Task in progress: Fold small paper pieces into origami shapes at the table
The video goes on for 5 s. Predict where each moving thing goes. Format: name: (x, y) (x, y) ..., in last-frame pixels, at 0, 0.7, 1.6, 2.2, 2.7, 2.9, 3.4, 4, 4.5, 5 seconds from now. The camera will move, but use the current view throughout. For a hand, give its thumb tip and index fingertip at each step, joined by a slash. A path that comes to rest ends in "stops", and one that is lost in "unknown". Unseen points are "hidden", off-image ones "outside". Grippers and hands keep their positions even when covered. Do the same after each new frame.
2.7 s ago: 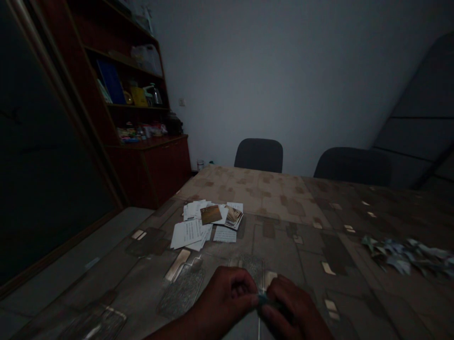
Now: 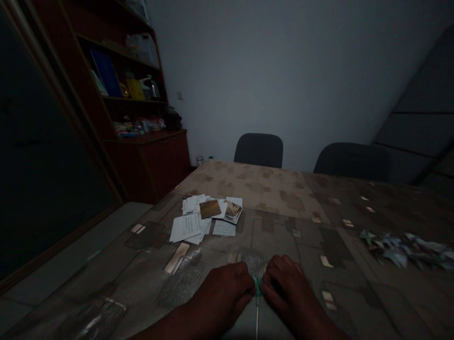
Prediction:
small green origami paper: (258, 285) (256, 281) (259, 287) (258, 290) (259, 287) (259, 284) (258, 286) (260, 284) (260, 276) (261, 277)
left hand: (247, 297)/(252, 301) (252, 297)/(250, 302) (252, 296)/(250, 306) (250, 293)/(252, 300) (249, 312)/(249, 308) (248, 309)/(249, 308) (244, 284)/(245, 293) (255, 292)/(256, 291) (257, 286)/(257, 284) (256, 284)/(255, 291)
right hand: (264, 286)/(266, 292) (261, 285)/(267, 291) (264, 282)/(266, 291) (262, 284)/(265, 288) (268, 281)/(267, 284) (269, 289)/(265, 284) (268, 288)/(262, 284) (265, 291)/(260, 284) (265, 282)/(269, 288) (264, 281)/(268, 292)

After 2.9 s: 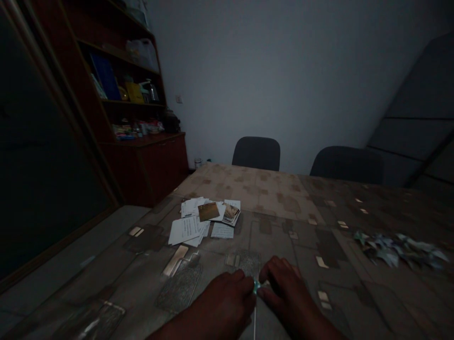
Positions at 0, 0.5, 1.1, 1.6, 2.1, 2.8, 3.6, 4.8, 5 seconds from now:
small green origami paper: (257, 286) (256, 288) (258, 286) (258, 278) (259, 278) (259, 276) (259, 290) (256, 299) (256, 299)
left hand: (246, 312)/(247, 310) (242, 287)/(243, 295) (253, 294)/(254, 293) (254, 288)/(255, 286) (254, 286)/(253, 293) (252, 288)/(254, 285) (250, 282)/(255, 275) (250, 293)/(255, 292) (258, 285)/(252, 293)
right hand: (267, 291)/(263, 287) (266, 291)/(260, 286) (262, 294)/(258, 286) (263, 284)/(267, 290) (262, 283)/(266, 294) (260, 284)/(266, 294) (265, 287)/(263, 296) (261, 298)/(263, 309) (260, 297)/(262, 307)

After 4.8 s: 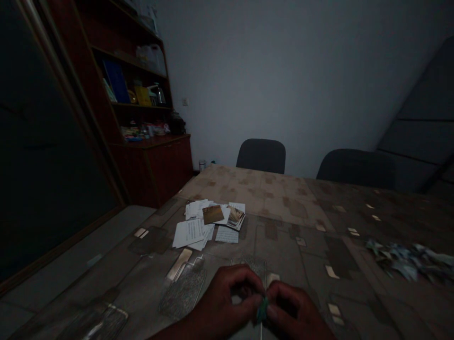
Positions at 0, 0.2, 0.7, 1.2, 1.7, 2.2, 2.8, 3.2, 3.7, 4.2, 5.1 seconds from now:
small green origami paper: (262, 309) (262, 309) (261, 313) (261, 310) (260, 314) (260, 315) (261, 307) (261, 308) (261, 307) (261, 310) (266, 298)
left hand: (255, 301)/(260, 301) (264, 294)/(257, 302) (269, 308)/(259, 304) (265, 297)/(261, 301) (262, 299)/(261, 307) (259, 305)/(261, 306) (260, 294)/(262, 297) (260, 295)/(263, 299) (260, 300)/(261, 298) (257, 300)/(259, 306) (266, 302)/(261, 299)
right hand: (267, 308)/(269, 319) (266, 307)/(268, 318) (266, 310)/(269, 318) (267, 308)/(267, 315) (267, 311)/(269, 320) (265, 312)/(267, 319) (267, 307)/(268, 316) (266, 307)/(268, 317) (266, 305)/(265, 313) (267, 308)/(267, 317) (270, 299)/(271, 307)

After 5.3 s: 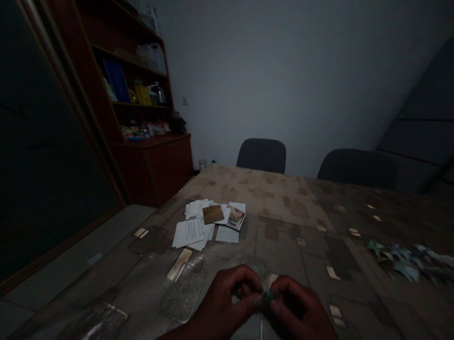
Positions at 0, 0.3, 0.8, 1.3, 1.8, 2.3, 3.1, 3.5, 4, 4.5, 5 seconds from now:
left hand: (262, 300)/(259, 301) (260, 300)/(259, 304) (255, 300)/(258, 303) (250, 301)/(256, 304) (256, 299)/(258, 299) (254, 299)/(257, 303) (252, 294)/(259, 304) (250, 297)/(257, 305) (252, 304)/(261, 304) (253, 304)/(258, 311) (258, 307)/(259, 318)
right hand: (269, 300)/(272, 307) (268, 299)/(272, 306) (267, 299)/(270, 305) (269, 306)/(268, 302) (269, 296)/(271, 299) (271, 294)/(274, 304) (271, 291)/(270, 325) (265, 304)/(268, 320) unknown

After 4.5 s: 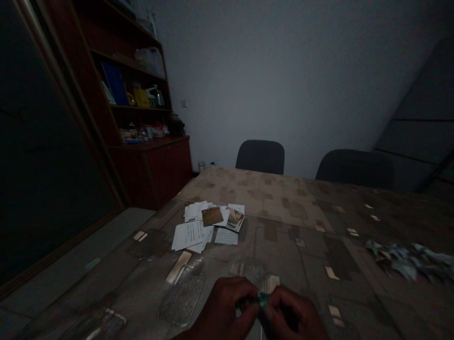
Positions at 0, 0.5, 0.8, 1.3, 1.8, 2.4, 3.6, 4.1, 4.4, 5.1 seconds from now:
small green origami paper: (262, 299) (262, 299) (263, 297) (264, 296) (268, 311) stops
left hand: (253, 306)/(258, 313) (258, 309)/(259, 320) (253, 307)/(258, 308) (259, 310)/(261, 309) (259, 322)/(261, 319) (264, 314)/(258, 315) (260, 312)/(261, 317) stops
right hand: (264, 308)/(272, 326) (264, 305)/(272, 308) (262, 300)/(272, 304) (265, 299)/(272, 311) (270, 301)/(266, 305) (273, 309)/(267, 316) (273, 315)/(265, 294) (272, 312)/(269, 315) (269, 311)/(265, 312) (272, 308)/(269, 317)

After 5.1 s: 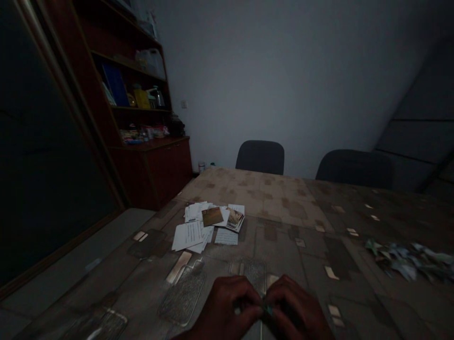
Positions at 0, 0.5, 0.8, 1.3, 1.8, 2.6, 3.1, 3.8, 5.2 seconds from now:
small green origami paper: (267, 309) (261, 293) (263, 297) (265, 300) (264, 298) (267, 305) (266, 310) (262, 299) (267, 301)
left hand: (260, 310)/(262, 316) (252, 291)/(256, 301) (255, 294)/(259, 302) (256, 301)/(258, 310) (255, 309)/(259, 310) (258, 314)/(259, 315) (258, 315)/(261, 318) (252, 301)/(258, 303) (246, 290)/(254, 294)
right hand: (271, 308)/(269, 316) (274, 295)/(274, 313) (268, 303)/(268, 317) (267, 305)/(269, 316) (268, 304)/(266, 311) (271, 311)/(269, 317) unknown

